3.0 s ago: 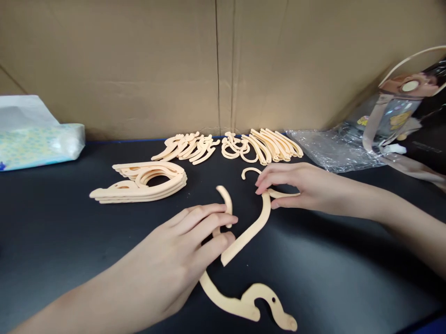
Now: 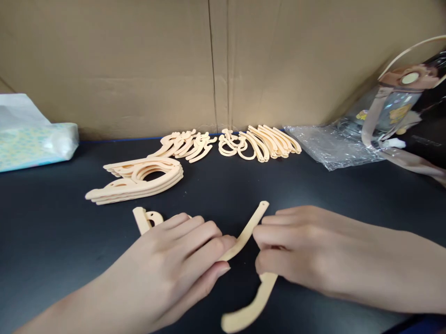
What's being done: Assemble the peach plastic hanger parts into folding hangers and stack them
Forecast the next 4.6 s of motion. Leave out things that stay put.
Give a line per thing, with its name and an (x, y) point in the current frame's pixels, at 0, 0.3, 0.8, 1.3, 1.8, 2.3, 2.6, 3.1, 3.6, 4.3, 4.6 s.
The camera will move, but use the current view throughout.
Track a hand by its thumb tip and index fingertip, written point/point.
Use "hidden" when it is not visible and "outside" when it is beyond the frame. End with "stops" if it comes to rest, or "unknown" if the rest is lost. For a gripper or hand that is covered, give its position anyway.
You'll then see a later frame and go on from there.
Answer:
peach folding hanger: (233, 250) (157, 265) (136, 253) (130, 254) (124, 255) (128, 254) (127, 253) (133, 250) (140, 249) (144, 251) (191, 321)
peach notched hanger end piece: (263, 292) (272, 240) (268, 224) (251, 225) (255, 230) (259, 231) (261, 233) (261, 231) (264, 243) (265, 253) (256, 238)
left hand: (222, 256)/(234, 251) (219, 264)/(229, 258) (218, 264)/(223, 258) (219, 259)/(220, 247) (212, 259)/(215, 263) (217, 260)/(230, 248) (215, 264)/(242, 243) (211, 265)/(235, 253) (215, 270)/(239, 264) (218, 276)/(242, 268) (224, 254)/(233, 250)
right hand: (269, 260)/(285, 281) (272, 207)/(278, 225) (265, 224)/(266, 226) (252, 231)/(251, 230) (256, 235)/(262, 241) (258, 244)/(262, 249) (260, 244)/(263, 249) (246, 260)/(243, 248) (247, 265)/(249, 265) (253, 271)/(250, 272) (261, 264)/(255, 273)

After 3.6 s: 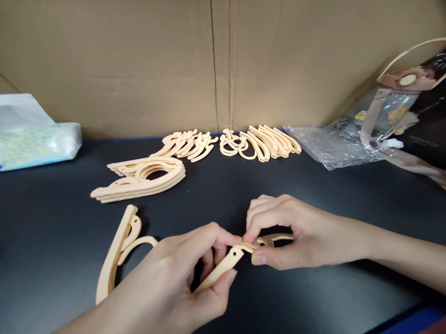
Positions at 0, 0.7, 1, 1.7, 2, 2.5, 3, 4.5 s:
peach folding hanger: (145, 245) (148, 246) (194, 313) (238, 257) (238, 250) (280, 258) (282, 268) (236, 215)
peach notched hanger end piece: (265, 239) (265, 249) (257, 235) (276, 196) (253, 196) (255, 212) (256, 221) (228, 193)
left hand: (218, 265)/(240, 259) (220, 271)/(243, 263) (226, 250)/(235, 245) (216, 280)/(234, 244) (223, 274)/(234, 234) (221, 265)/(228, 237) (229, 319)/(252, 226) (209, 234)/(217, 193)
right hand: (248, 261)/(250, 261) (254, 266)/(251, 267) (262, 259)/(256, 268) (283, 192)/(283, 210) (269, 232)/(252, 209) (268, 208)/(250, 223) (255, 212)/(244, 213) (244, 237)/(234, 185)

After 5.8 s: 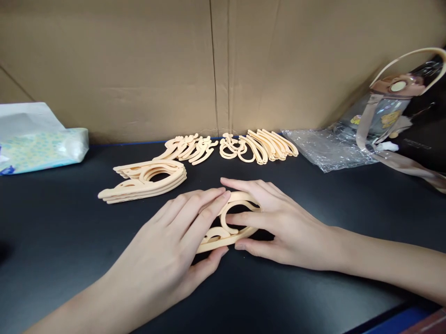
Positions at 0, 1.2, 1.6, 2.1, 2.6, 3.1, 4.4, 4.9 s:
peach folding hanger: (229, 223) (148, 153) (144, 168) (144, 172) stops
peach notched hanger end piece: (230, 200) (138, 147) hidden hidden hidden hidden hidden hidden
left hand: (220, 234)/(231, 198) (143, 163)/(138, 141) (133, 175)/(135, 152) (139, 179)/(138, 154) (142, 179)/(141, 155) (129, 163)/(135, 145) (222, 257)/(242, 230) (222, 258)/(241, 230)
right hand: (238, 239)/(230, 231) (253, 201)/(241, 194) (252, 204)/(240, 197) (250, 206)/(238, 199) (250, 207)/(239, 201) (249, 207)/(238, 202) (192, 141)/(191, 138) (186, 139)/(190, 141)

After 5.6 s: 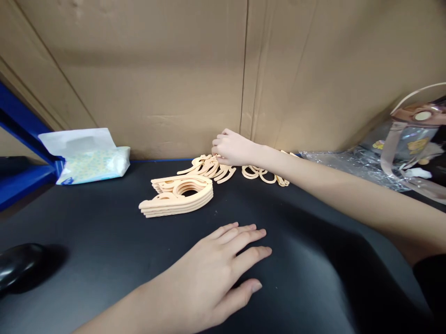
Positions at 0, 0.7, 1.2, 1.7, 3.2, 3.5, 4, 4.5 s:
peach notched hanger end piece: (215, 160) (222, 155) (269, 211) (265, 240) (268, 242) stops
peach notched hanger end piece: hidden hidden hidden hidden (253, 191) (260, 227) stops
left hand: (255, 282)/(271, 253) (255, 284)/(272, 255) (244, 256)/(268, 238) (249, 259)/(269, 247) (245, 258)/(271, 248) (243, 256)/(274, 243) stops
right hand: (217, 155)/(219, 157) (234, 145)/(235, 147) (288, 196)/(287, 200) (253, 176)/(250, 175) (262, 182)/(261, 186) (267, 200)/(263, 199) (253, 176)/(254, 176) (258, 165)/(258, 168)

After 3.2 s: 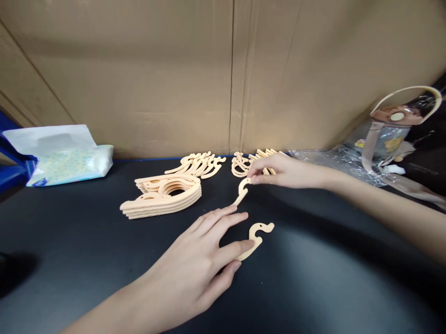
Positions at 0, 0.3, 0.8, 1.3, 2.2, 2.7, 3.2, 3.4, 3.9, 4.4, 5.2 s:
peach notched hanger end piece: (242, 190) (247, 225) stops
peach hanger hook: hidden (251, 171) (248, 170) (245, 170) (250, 235) stops
bunch of peach hanger hooks: (240, 165) (240, 165) (240, 165) (240, 165) (240, 165) (233, 166) (229, 165) (229, 164) (233, 162) stops
left hand: (231, 257)/(257, 246) (229, 255)/(260, 240) (229, 255)/(260, 239) (230, 256)/(261, 241) (231, 251)/(257, 238) stops
right hand: (249, 180)/(249, 185) (255, 199)/(252, 197) (242, 175)/(244, 175) (246, 164)/(247, 167) (245, 188)/(246, 178) (241, 165)/(239, 167) (221, 170)/(230, 161) (219, 168)/(231, 158) (237, 165)/(233, 162) (234, 168)/(231, 165) (248, 154)/(249, 153)

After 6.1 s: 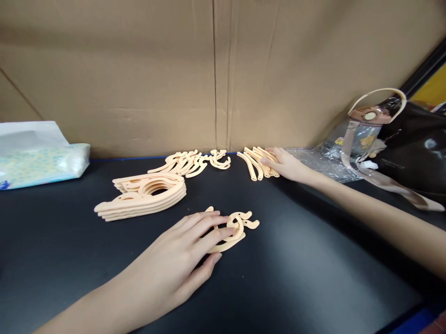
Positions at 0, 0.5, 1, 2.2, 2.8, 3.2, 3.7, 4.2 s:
peach notched hanger end piece: (240, 235) (240, 235) (240, 235) (247, 257) (253, 282) stops
peach notched hanger end piece: (232, 224) (232, 224) (232, 224) (240, 242) (244, 268) stops
peach hanger hook: (233, 234) (233, 234) (233, 234) (238, 258) (236, 286) (235, 284) (235, 284) (233, 274)
curved peach hanger arm: hidden hidden hidden (251, 168) (231, 212) (236, 212) (233, 215) (231, 223)
curved peach hanger arm: hidden hidden hidden (258, 171) (239, 203) (241, 203) (247, 204) (247, 204)
bunch of curved peach hanger arms: (260, 163) (248, 165) (250, 165) stops
left hand: (214, 249)/(239, 234) (214, 248)/(239, 234) (214, 249)/(239, 234) (219, 270)/(246, 259) (224, 272)/(238, 258) (201, 223)/(207, 215) (204, 231)/(207, 230) (204, 229)/(212, 225)
right hand: (260, 159)/(261, 152) (246, 161)/(248, 153) (250, 156)/(253, 152) (251, 164)/(249, 150) (240, 211)/(233, 203) (259, 205)/(256, 203) (261, 228)/(257, 231) (249, 281)/(261, 281)

